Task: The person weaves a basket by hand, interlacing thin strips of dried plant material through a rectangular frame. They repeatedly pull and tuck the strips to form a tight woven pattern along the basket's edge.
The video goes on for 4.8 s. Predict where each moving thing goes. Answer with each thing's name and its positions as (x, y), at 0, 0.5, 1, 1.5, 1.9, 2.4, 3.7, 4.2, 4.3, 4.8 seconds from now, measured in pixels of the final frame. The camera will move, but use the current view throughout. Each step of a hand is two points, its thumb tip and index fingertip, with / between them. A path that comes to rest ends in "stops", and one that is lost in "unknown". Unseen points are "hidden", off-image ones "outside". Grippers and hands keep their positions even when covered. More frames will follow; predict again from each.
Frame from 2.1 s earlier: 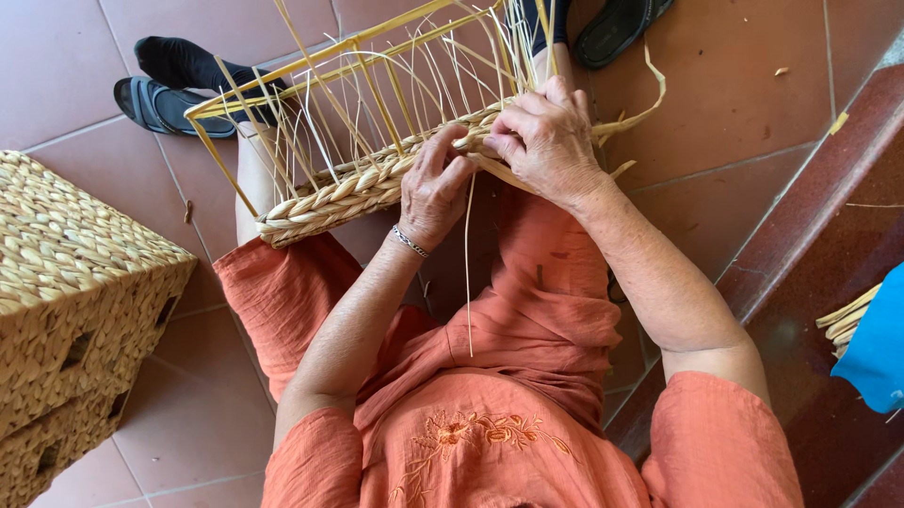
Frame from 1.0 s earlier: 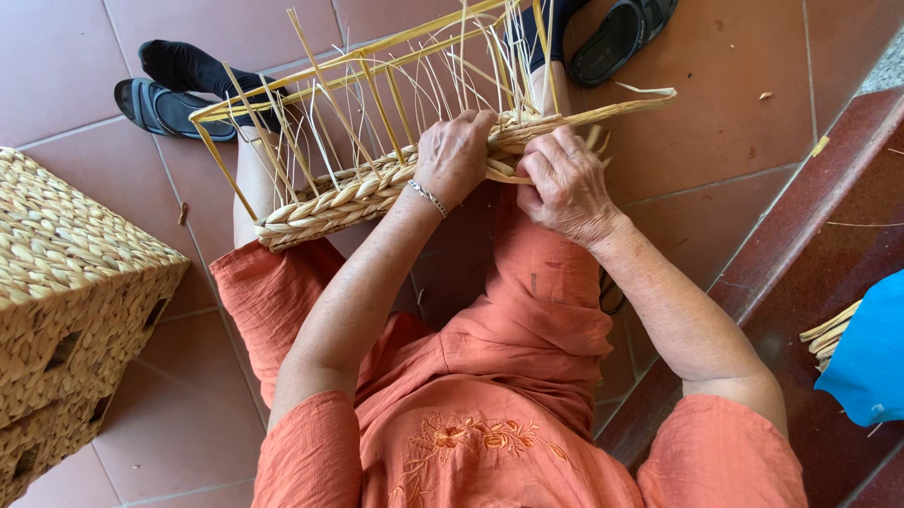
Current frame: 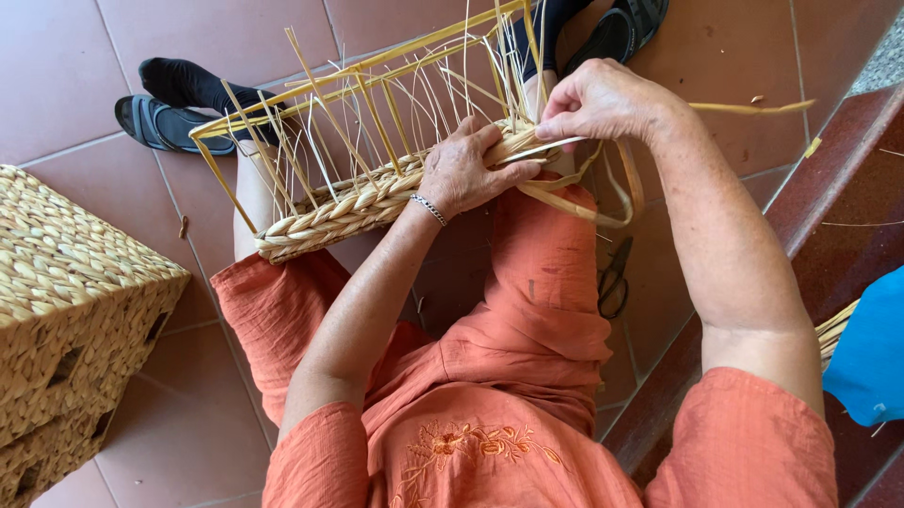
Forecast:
dried plant weaving strips: (593, 155) (581, 129) (563, 155) (545, 151) (545, 153) (579, 138) (600, 117) (539, 160) (568, 169) (569, 150)
left hand: (523, 166)/(496, 149) (496, 151)/(491, 147) (486, 124)/(477, 120) (503, 138)/(478, 111) (493, 130)/(491, 107) (495, 149)/(513, 124) (497, 165)/(498, 163) (505, 121)/(489, 118) (502, 121)/(491, 117) (508, 127)/(478, 67)
right hand: (540, 135)/(550, 129) (511, 143)/(526, 134) (507, 149)/(530, 144) (525, 188)/(548, 162) (554, 176)/(555, 153) (550, 141)/(554, 135) (512, 139)/(538, 128) (530, 153)/(552, 152) (542, 148)/(562, 150) (557, 179)/(570, 157)

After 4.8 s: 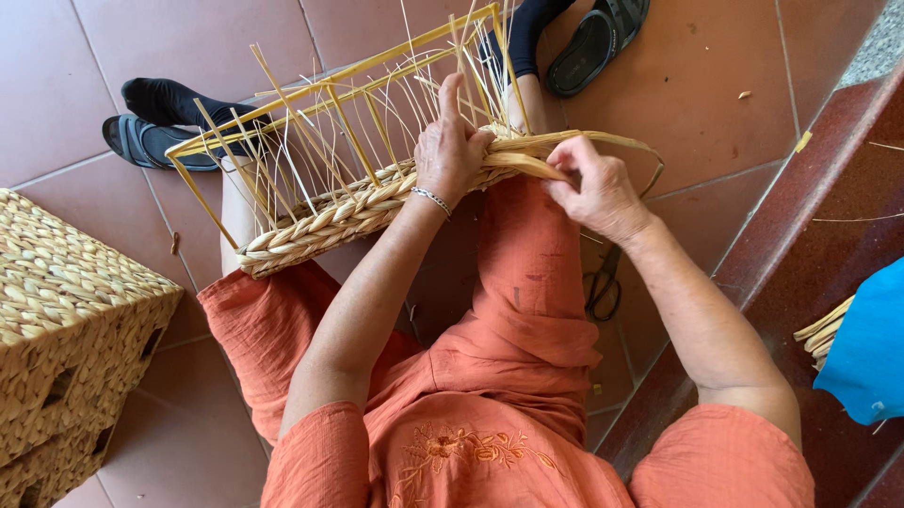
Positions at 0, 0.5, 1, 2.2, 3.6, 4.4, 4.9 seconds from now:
dried plant weaving strips: (551, 152) (572, 131) (579, 124) (560, 159) (553, 71) (519, 91) (544, 116)
left hand: (489, 131)/(456, 72) (508, 143)/(520, 123) (527, 127)/(511, 130) (506, 145)/(495, 144) (528, 126)/(521, 126) (529, 122)/(525, 127) (355, 212)/(351, 196)
right hand: (540, 181)/(552, 159) (560, 122)/(567, 119) (551, 109)/(558, 104) (502, 132)/(524, 120) (539, 74)/(534, 75) (505, 85)/(490, 57) (559, 69)/(536, 91)

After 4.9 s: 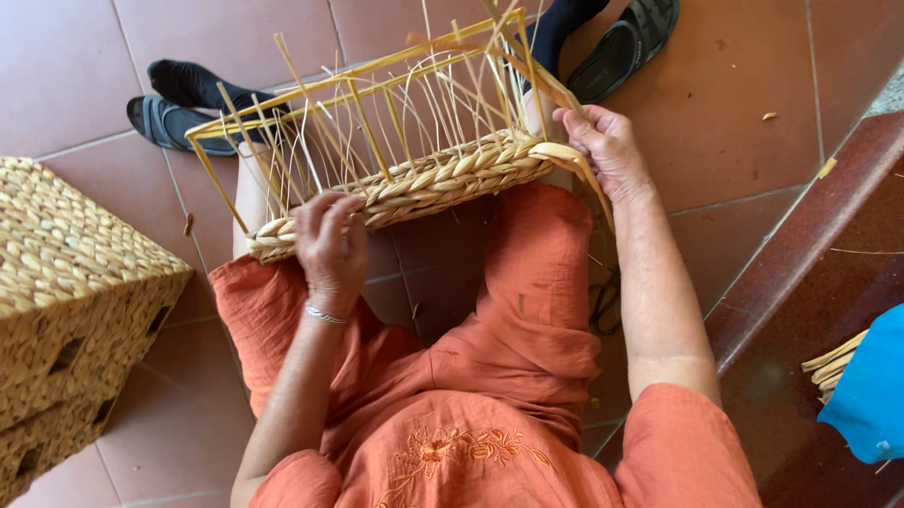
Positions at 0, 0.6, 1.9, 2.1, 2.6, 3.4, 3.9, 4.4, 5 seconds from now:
partly woven basket with yellow frame: (381, 138) (382, 140) (379, 135) (383, 137) (374, 142) (381, 138) (376, 78) (420, 191) (428, 214)
dried plant weaving strips: (562, 127) (595, 132) (549, 134) (562, 142) (602, 130) (585, 144) (486, 99) (445, 263) (407, 277)
left hand: (364, 211)/(361, 194) (370, 231)/(342, 194) (398, 230)/(404, 184) (427, 229)/(423, 190) (533, 144)/(532, 144) (554, 111)/(538, 124) (394, 57)/(392, 83) (338, 258)/(344, 264) (354, 271)/(333, 261)
right hand: (581, 81)/(556, 101) (666, 79)/(653, 79) (539, 121)/(555, 111) (557, 143)/(560, 129) (588, 123)/(588, 119) (578, 85)/(563, 94) (567, 70)/(553, 69) (564, 263)/(567, 216) (445, 282)/(424, 247)

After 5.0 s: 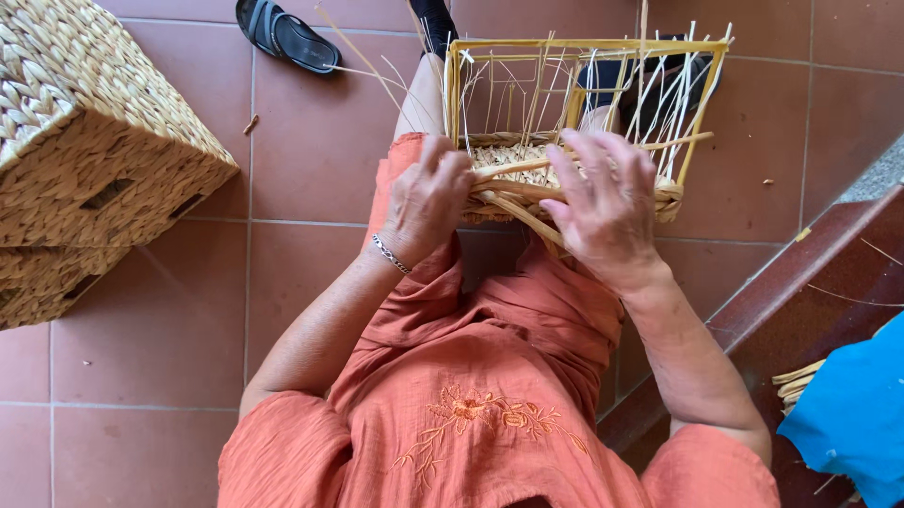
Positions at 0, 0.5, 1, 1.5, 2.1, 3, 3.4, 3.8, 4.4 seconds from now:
partly woven basket with yellow frame: (565, 134) (573, 132) (580, 129) (579, 127) (581, 135) (576, 140) (585, 135) (582, 137) (587, 132)
dried plant weaving strips: (523, 186) (537, 198) (529, 200) (541, 204) (575, 222) (554, 230) (579, 208) (578, 213) (578, 227)
left hand: (471, 175)/(464, 157) (480, 169)/(491, 134) (507, 207)/(494, 195) (495, 182)/(500, 167) (509, 176)/(501, 165) (519, 176)/(520, 179) (502, 222)/(529, 183) (537, 234)/(505, 210) (519, 221)/(549, 175)
right hand: (548, 201)/(558, 155) (552, 189)/(557, 174) (541, 153)/(549, 156) (552, 202)/(557, 187) (519, 210)/(541, 212) (545, 267)/(554, 247) (578, 195)/(585, 180) (581, 170)/(587, 175) (584, 195)/(582, 189)

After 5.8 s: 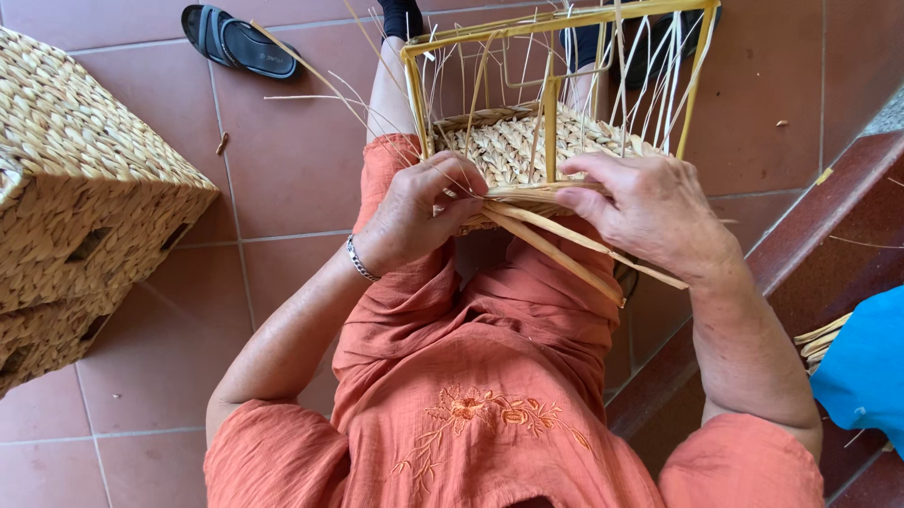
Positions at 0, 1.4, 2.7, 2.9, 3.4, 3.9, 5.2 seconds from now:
dried plant weaving strips: (551, 219) (540, 194) (569, 197) (555, 187) (548, 208) (572, 205) (593, 175)
left hand: (477, 202)/(478, 188) (494, 170)/(488, 105) (544, 193)/(522, 190) (528, 198)/(517, 175) (511, 197)/(502, 191) (516, 174)/(515, 139) (530, 200)/(529, 169)
right hand: (558, 195)/(567, 180) (560, 193)/(570, 177) (576, 173)/(580, 170) (567, 190)/(579, 149) (538, 190)/(582, 181) (600, 215)/(638, 206) (614, 153)/(637, 152)

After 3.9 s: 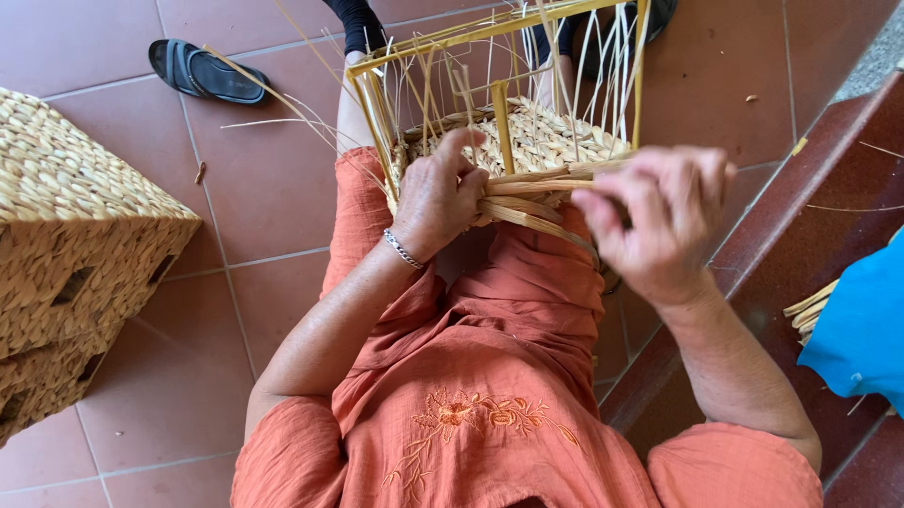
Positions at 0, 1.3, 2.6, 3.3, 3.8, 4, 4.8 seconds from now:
partly woven basket with yellow frame: (501, 116) (496, 110) (497, 122) (454, 124) (456, 129) (455, 127) (466, 141)
dried plant weaving strips: (537, 195) (553, 163) (546, 172) (498, 205) (521, 227) (551, 220) (508, 200)
left hand: (481, 171)/(477, 136) (493, 194)/(486, 164) (389, 165)/(371, 157) (331, 130)/(330, 137) (335, 138)/(333, 138) (344, 152)/(320, 128) (461, 198)/(474, 162)
right hand: (563, 202)/(598, 189) (574, 140)/(596, 137) (565, 176)/(552, 133) (530, 194)/(519, 214) (552, 227)/(534, 236) (611, 209)/(593, 217) (517, 206)/(507, 170)

